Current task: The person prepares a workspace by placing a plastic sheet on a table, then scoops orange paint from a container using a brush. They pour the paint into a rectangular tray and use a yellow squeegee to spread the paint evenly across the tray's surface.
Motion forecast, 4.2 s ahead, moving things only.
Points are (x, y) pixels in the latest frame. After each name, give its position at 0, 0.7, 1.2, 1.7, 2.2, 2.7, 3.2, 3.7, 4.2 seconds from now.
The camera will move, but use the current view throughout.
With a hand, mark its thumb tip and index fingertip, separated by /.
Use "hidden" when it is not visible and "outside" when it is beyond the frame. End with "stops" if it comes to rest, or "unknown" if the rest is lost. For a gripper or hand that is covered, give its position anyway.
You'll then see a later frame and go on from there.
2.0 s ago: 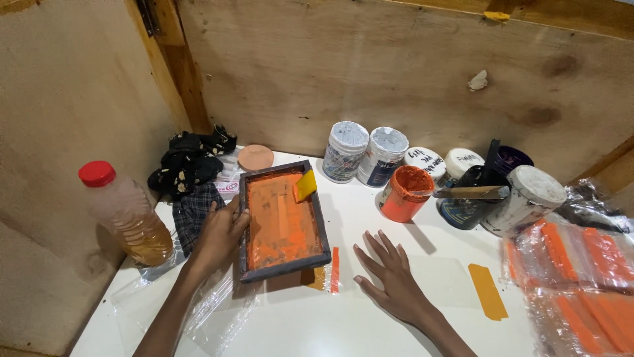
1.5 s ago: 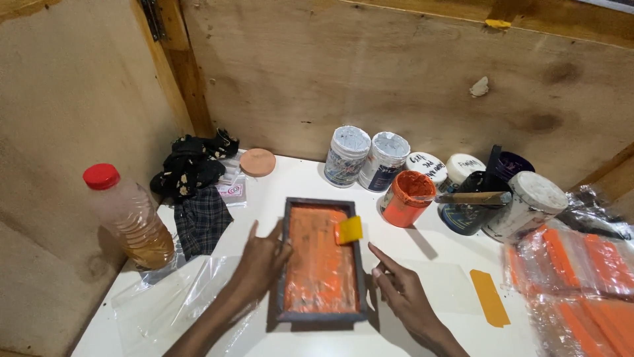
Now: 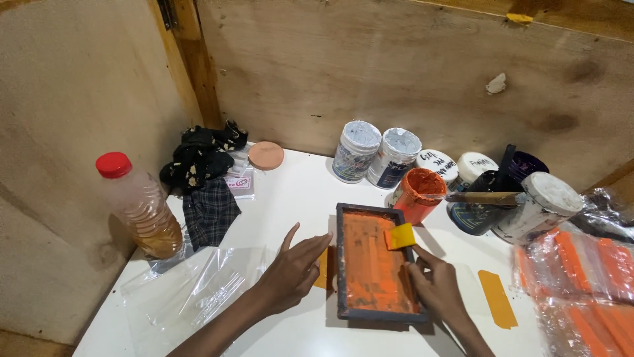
dark rectangular screen frame with orange paint: (377, 264) (363, 271) stops
yellow squeegee: (399, 237) (388, 244) (387, 246) (387, 247) (386, 247) (387, 248) (382, 239) (371, 224) (370, 229)
left hand: (313, 264)/(331, 236) (310, 265)/(330, 247) (308, 265)/(327, 255) (311, 266)/(329, 254) (313, 266)/(330, 252) (336, 281)/(334, 236) (338, 319)/(341, 241) (338, 319)/(336, 238) (334, 332)/(337, 242)
right hand: (408, 262)/(411, 242) (396, 274)/(392, 251) (394, 275)/(392, 256) (393, 277)/(393, 257) (391, 276)/(394, 260) (399, 246)/(403, 239) (392, 233)/(395, 229) (380, 225)/(378, 221) (370, 233)/(372, 226)

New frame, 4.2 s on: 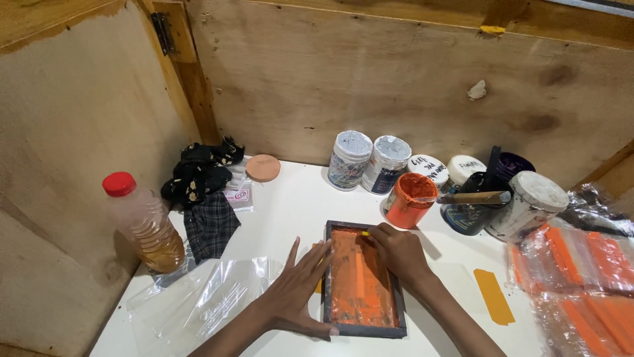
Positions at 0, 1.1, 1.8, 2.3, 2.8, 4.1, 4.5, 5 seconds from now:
yellow squeegee: (368, 235) (362, 253) (362, 285) (362, 294) (364, 301) (387, 258) stops
left hand: (337, 336)/(336, 249) (338, 340)/(337, 248) (336, 340)/(337, 251) (337, 341)/(337, 252) (336, 340)/(337, 253) (335, 290)/(327, 241) (334, 286)/(336, 244) (329, 279)/(335, 244)
right hand: (368, 238)/(370, 232) (383, 264)/(366, 252) (390, 294)/(367, 281) (378, 307)/(368, 291) (375, 315)/(370, 300) (395, 257)/(399, 240) (388, 277)/(392, 247) (390, 279)/(392, 256)

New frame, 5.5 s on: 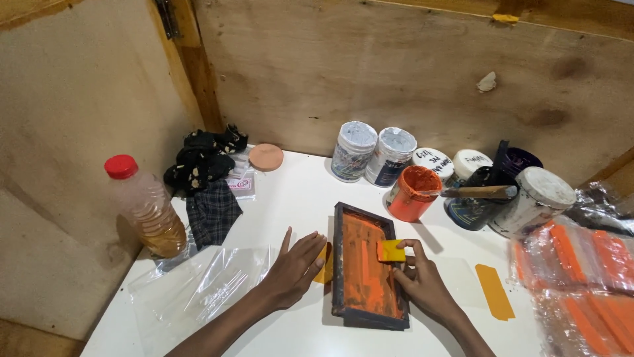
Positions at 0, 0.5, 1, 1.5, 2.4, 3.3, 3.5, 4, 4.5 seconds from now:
dark rectangular screen frame with orange paint: (369, 266) (374, 264) (376, 262) (379, 261) (381, 260) (379, 259) (378, 260) (381, 260) (385, 260)
small clear plastic bag with orange stripe: hidden hidden hidden hidden (346, 292) (345, 275) (343, 274) (343, 264) (338, 264)
left hand: (323, 260)/(328, 238) (321, 259)/(326, 241) (326, 262)/(330, 250) (329, 275)/(338, 259) (347, 289)/(338, 253) (347, 263)/(348, 269) (342, 265)/(344, 272) (334, 270)/(337, 273) (335, 271)/(334, 257)

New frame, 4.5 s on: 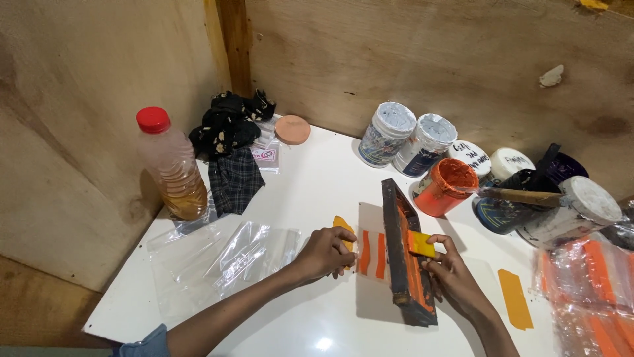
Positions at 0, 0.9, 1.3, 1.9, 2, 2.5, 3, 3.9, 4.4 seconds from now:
dark rectangular screen frame with orange paint: (407, 253) (420, 250) (414, 255) (404, 261) (404, 261) (398, 263) stops
yellow squeegee: (422, 244) (443, 239) (439, 243) (435, 246) (433, 247) (431, 249) stops
small clear plastic bag with orange stripe: (360, 252) (359, 249) (362, 252) (369, 240) (370, 241) (372, 243) (373, 244) (374, 252) (374, 252)
left hand: (357, 258)/(356, 243) (350, 257)/(353, 237) (352, 245)/(357, 226) (361, 263)/(370, 245) (362, 266)/(371, 248) (364, 273)/(369, 247) (364, 274)/(367, 249) (363, 275)/(364, 250) (356, 266)/(362, 250)
right hand: (423, 259)/(425, 243) (446, 256)/(451, 239) (442, 259)/(446, 242) (437, 264)/(440, 246) (436, 264)/(439, 246) (433, 266)/(436, 247) (430, 268)/(434, 248) stops

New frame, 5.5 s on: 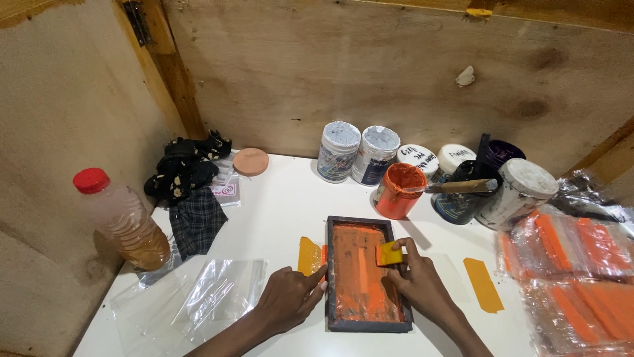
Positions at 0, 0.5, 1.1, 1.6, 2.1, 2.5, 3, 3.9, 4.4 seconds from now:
yellow squeegee: (389, 254) (390, 253) (386, 252) (385, 254) (383, 252) (382, 250) (386, 242) (382, 239) (370, 226)
left hand: (323, 285)/(327, 268) (318, 277)/(325, 259) (310, 264)/(315, 243) (322, 236)/(332, 219) (333, 243)/(337, 216) stops
right hand: (389, 271)/(393, 253) (388, 266)/(389, 244) (395, 252)/(396, 243) (392, 254)/(391, 251) (400, 258)/(388, 248) (390, 258)/(389, 248) (397, 250)/(395, 239) (396, 245)/(393, 239) (381, 228)/(374, 218)

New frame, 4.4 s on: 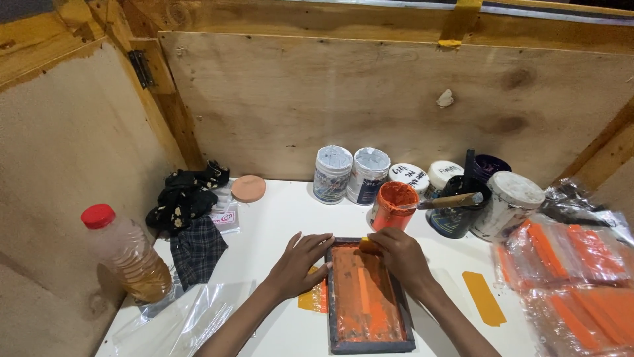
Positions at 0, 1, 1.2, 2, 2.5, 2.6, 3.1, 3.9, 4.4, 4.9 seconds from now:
yellow squeegee: (368, 244) (365, 245) (366, 245) (364, 247) (361, 251) (360, 252) (356, 277) (366, 306) (370, 320) (368, 246)
right hand: (378, 246)/(371, 235) (371, 245)/(368, 240) (370, 246)/(367, 243) (368, 249)/(363, 244) (366, 251)/(359, 247) (366, 252)/(358, 247) (379, 279)/(361, 274) (390, 314)/(371, 305) (371, 327)/(373, 320) (375, 247)/(371, 241)

